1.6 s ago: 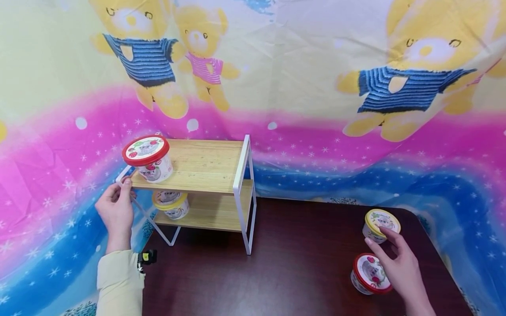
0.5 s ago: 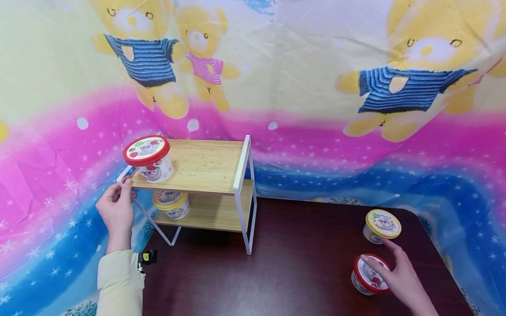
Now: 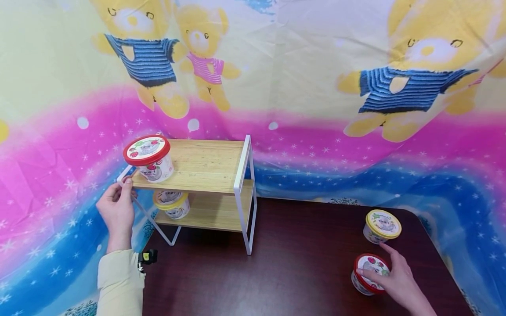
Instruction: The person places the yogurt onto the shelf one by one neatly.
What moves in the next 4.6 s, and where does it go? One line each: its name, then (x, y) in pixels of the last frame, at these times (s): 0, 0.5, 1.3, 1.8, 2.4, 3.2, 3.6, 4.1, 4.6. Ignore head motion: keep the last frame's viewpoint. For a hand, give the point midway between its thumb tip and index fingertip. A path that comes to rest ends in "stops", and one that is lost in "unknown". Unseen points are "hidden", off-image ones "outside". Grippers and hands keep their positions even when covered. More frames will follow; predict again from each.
yogurt cup with red lid: (370, 275) (370, 275) (369, 273) (369, 273) (368, 274) (368, 272) (365, 267) (359, 264) (352, 259)
right hand: (376, 255) (374, 262) (371, 267) (372, 269) (372, 269) (371, 267) (370, 264) (364, 259) (356, 253)

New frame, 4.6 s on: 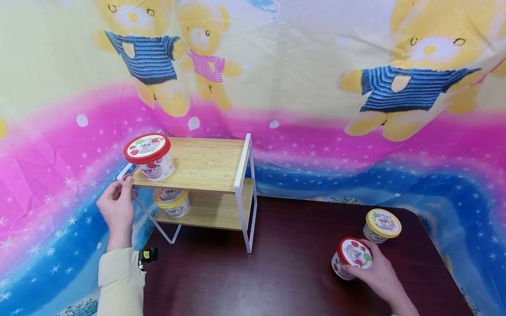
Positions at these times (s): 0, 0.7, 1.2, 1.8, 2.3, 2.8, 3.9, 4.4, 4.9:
yogurt cup with red lid: (352, 258) (341, 257) (335, 255) (329, 253) (325, 252) (319, 250) (305, 250) stops
right hand: (357, 252) (344, 250) (337, 247) (331, 246) (326, 245) (320, 243) (305, 244) (303, 245) (300, 246)

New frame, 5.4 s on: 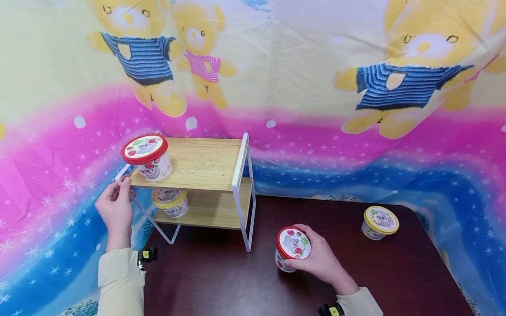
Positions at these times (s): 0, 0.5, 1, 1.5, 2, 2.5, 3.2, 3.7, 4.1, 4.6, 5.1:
yogurt cup with red lid: (292, 248) (286, 248) (282, 248) (278, 248) (272, 247) (270, 243) (264, 244) (260, 243) (257, 244) (254, 244) (247, 243)
right hand: (290, 244) (284, 245) (280, 246) (276, 245) (269, 244) (266, 242) (261, 242) (257, 242) (254, 244) (250, 244) (244, 242)

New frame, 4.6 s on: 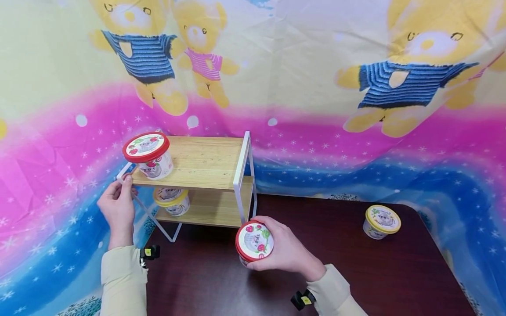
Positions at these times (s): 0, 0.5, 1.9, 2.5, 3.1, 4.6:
yogurt cup with red lid: (255, 243) (248, 242) (232, 240) (227, 236) (221, 230) (207, 226)
right hand: (251, 242) (245, 241) (229, 241) (223, 237) (217, 230) (202, 228)

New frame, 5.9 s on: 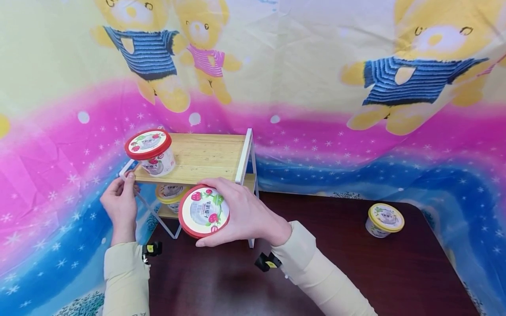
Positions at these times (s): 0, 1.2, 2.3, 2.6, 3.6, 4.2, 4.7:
yogurt cup with red lid: (204, 212) (201, 197) (206, 179) (207, 172) (208, 154) (206, 148) (210, 150)
right hand: (199, 214) (196, 197) (201, 179) (203, 171) (203, 149) (203, 141) (209, 141)

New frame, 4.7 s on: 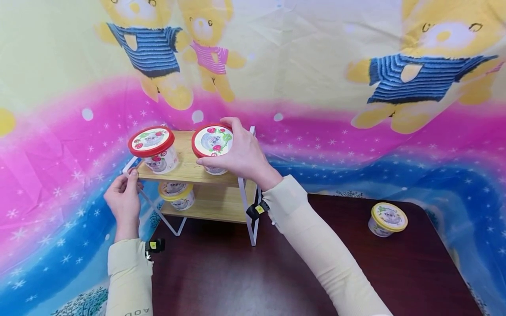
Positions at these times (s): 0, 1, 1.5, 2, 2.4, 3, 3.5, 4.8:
right hand: (212, 139) (212, 138) (212, 138) (212, 138) (213, 137) (222, 133) (228, 136) (248, 141)

